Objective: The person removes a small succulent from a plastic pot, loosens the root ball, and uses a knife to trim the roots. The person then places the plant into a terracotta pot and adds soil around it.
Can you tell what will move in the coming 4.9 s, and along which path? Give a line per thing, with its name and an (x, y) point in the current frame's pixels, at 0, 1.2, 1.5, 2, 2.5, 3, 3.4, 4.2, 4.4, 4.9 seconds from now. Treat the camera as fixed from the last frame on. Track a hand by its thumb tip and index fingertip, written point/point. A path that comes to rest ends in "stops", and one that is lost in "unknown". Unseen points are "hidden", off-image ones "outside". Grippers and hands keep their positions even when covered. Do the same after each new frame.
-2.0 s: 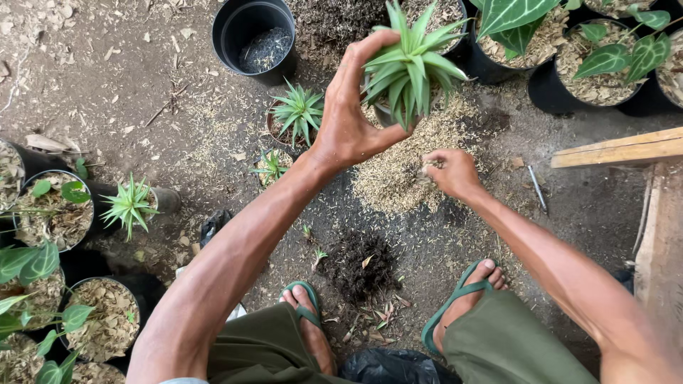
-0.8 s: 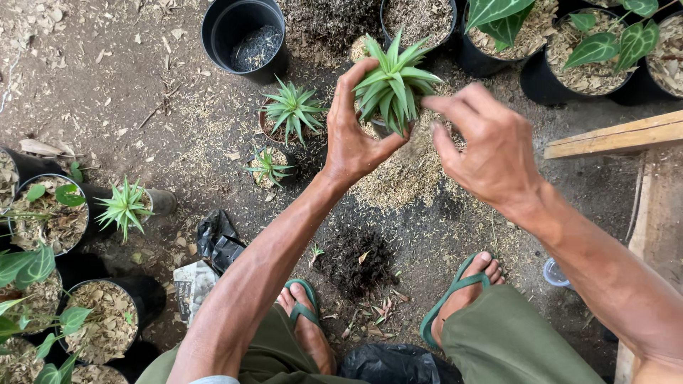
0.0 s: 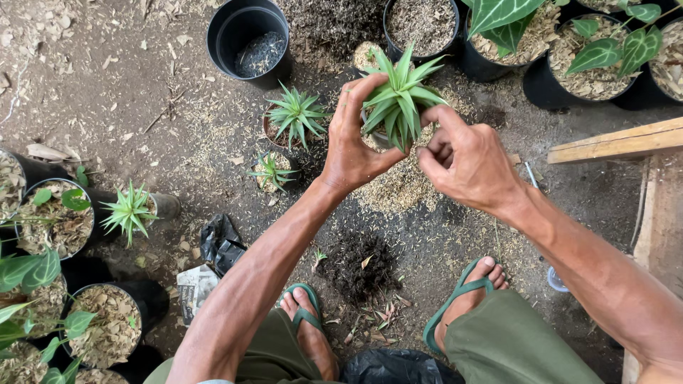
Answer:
green succulent in gray plastic pot: (399, 102) (380, 101) (378, 94) (374, 89) (387, 96) (390, 91) (398, 99) (407, 106) (401, 104) (392, 112)
left hand: (412, 139)/(383, 74) (394, 135)/(369, 73) (389, 129)/(360, 67) (391, 121)/(354, 62) (405, 131)/(368, 71) (413, 128)/(369, 64) (415, 135)/(383, 68) (411, 145)/(393, 73) (405, 147)/(387, 72) (407, 151)/(373, 84)
right hand: (426, 149)/(424, 128) (429, 139)/(428, 123) (402, 189)/(389, 159) (436, 148)/(434, 128) (436, 113)/(433, 84) (438, 125)/(432, 102) (438, 138)/(432, 115) (434, 148)/(440, 132) (438, 147)/(435, 124) (437, 151)/(427, 121)

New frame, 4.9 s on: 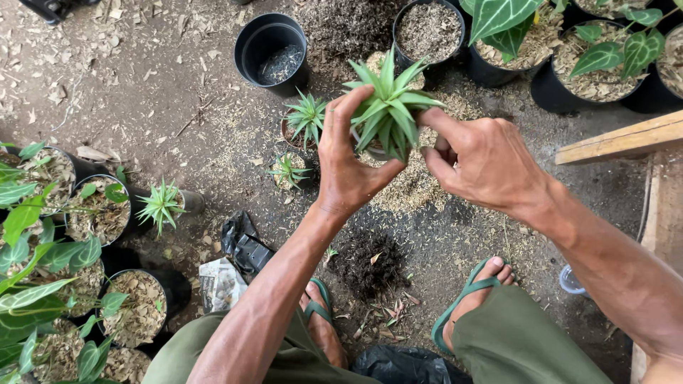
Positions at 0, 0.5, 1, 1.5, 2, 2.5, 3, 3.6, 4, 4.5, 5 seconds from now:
green succulent in gray plastic pot: (386, 112) (383, 113) (388, 115) (385, 114) (381, 115) (385, 118) (399, 111) (407, 119) (400, 115) (379, 107) (381, 109)
left hand: (404, 150)/(366, 86) (402, 148)/(361, 87) (399, 155)/(367, 90) (398, 154)/(365, 90) (391, 153)/(360, 90) (398, 155)/(370, 93) (414, 149)/(373, 85) (417, 162)/(391, 76) (414, 154)/(385, 82) (395, 136)/(361, 72) (394, 142)/(368, 76)
right hand: (433, 149)/(422, 121) (428, 146)/(425, 123) (427, 147)/(437, 150) (427, 146)/(437, 147) (427, 148)/(434, 149) (428, 157)/(424, 133) (395, 168)/(410, 109) (415, 167)/(412, 110) (417, 166)/(404, 111) (421, 152)/(415, 124) (420, 155)/(421, 136)

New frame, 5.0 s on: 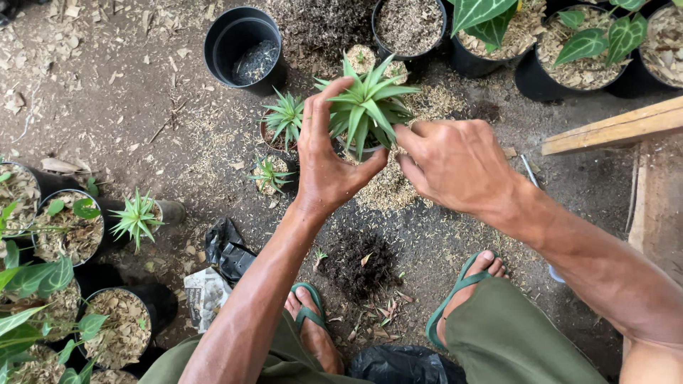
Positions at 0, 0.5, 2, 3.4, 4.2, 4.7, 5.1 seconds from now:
green succulent in gray plastic pot: (363, 110) (345, 113) (364, 112) (365, 107) (365, 113) (350, 108) (352, 108)
left hand: (379, 143)/(348, 77) (363, 141)/(328, 83) (383, 143)/(345, 84) (384, 139)/(346, 75) (384, 142)/(347, 79) (369, 139)/(327, 79) (370, 140)/(330, 79)
right hand: (406, 155)/(405, 136) (405, 139)/(401, 130) (418, 144)/(412, 117) (416, 138)/(410, 125) (415, 152)/(395, 118) (404, 179)/(405, 154) (422, 164)/(418, 158)

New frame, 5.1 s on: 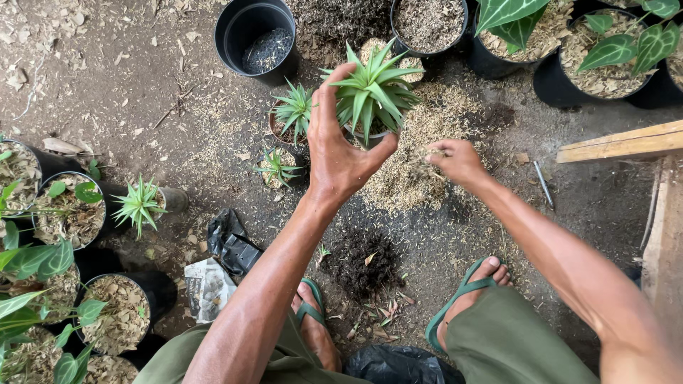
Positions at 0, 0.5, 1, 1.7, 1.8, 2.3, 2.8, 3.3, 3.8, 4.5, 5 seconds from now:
green succulent in gray plastic pot: (370, 97) (375, 98) (383, 100) (384, 100) (384, 98) (389, 104) (383, 104) (389, 102) (388, 102) (390, 107) (376, 104)
left hand: (386, 131)/(350, 65) (394, 133)/(355, 67) (401, 134)/(364, 67) (400, 137)/(365, 66) (403, 132)/(366, 63) (402, 135)/(373, 66) (397, 138)/(367, 67) (403, 139)/(372, 66) (401, 136)/(370, 66) (400, 142)/(372, 73) (390, 138)/(359, 70)
right hand: (432, 160)/(427, 154) (436, 137)/(429, 108) (423, 132)/(421, 95) (430, 137)/(434, 116) (433, 138)/(432, 123) (432, 150)/(428, 129) (422, 150)/(420, 127) (421, 141)/(436, 134) (424, 148)/(430, 132) (419, 156)/(424, 134) (404, 161)/(400, 138)

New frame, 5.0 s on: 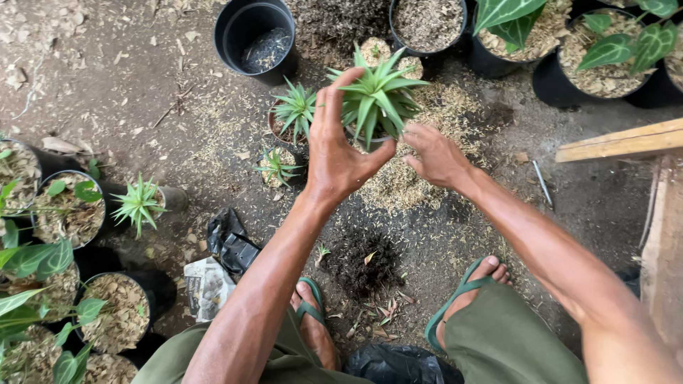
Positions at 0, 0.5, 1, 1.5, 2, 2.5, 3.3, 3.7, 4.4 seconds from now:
green succulent in gray plastic pot: (374, 101) (373, 99) (377, 99) (387, 102) (388, 101) (385, 97) (386, 101) stops
left hand: (389, 136)/(357, 67) (388, 137)/(355, 68) (393, 135)/(360, 66) (402, 141)/(369, 70) (403, 141)/(371, 69) (399, 137)/(366, 61) (398, 137)/(366, 66) stops
right hand: (403, 159)/(399, 136) (418, 154)/(418, 148) (453, 145)/(443, 121) (422, 140)/(423, 100) (426, 134)/(423, 104) (426, 147)/(424, 122) (427, 147)/(421, 122) (425, 152)/(424, 131) (420, 147)/(431, 146)

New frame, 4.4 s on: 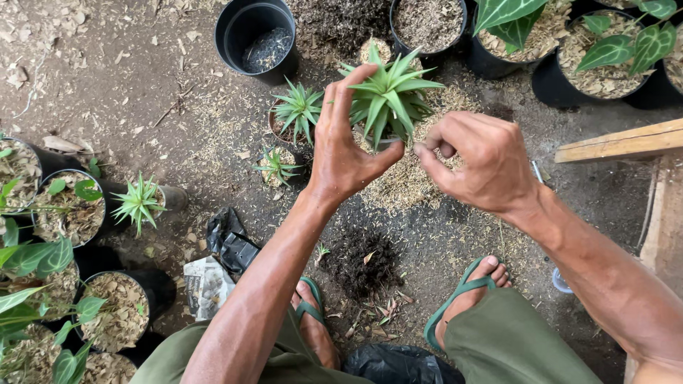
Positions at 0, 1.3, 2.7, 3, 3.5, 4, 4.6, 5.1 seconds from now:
green succulent in gray plastic pot: (385, 101) (411, 123) (128, 228) (118, 259) (124, 254) (126, 245) stops
green succulent in terracotta-colored pot: (296, 115) (296, 115) (296, 115) (296, 115) (296, 115) (296, 115) (296, 115) (305, 105)
left hand: (396, 139)/(370, 67) (410, 165)/(410, 89) (195, 247)/(132, 241) (144, 293)/(114, 294) (138, 275)/(101, 283) (177, 251)/(128, 255) (247, 145)/(230, 119) (276, 118)/(277, 111)
right hand: (419, 145)/(431, 143) (453, 116)/(437, 114) (219, 190)/(214, 192) (181, 235)/(181, 236) (173, 236)/(178, 234) (254, 212)/(250, 205) (359, 156)/(355, 144) (357, 157)/(355, 152)

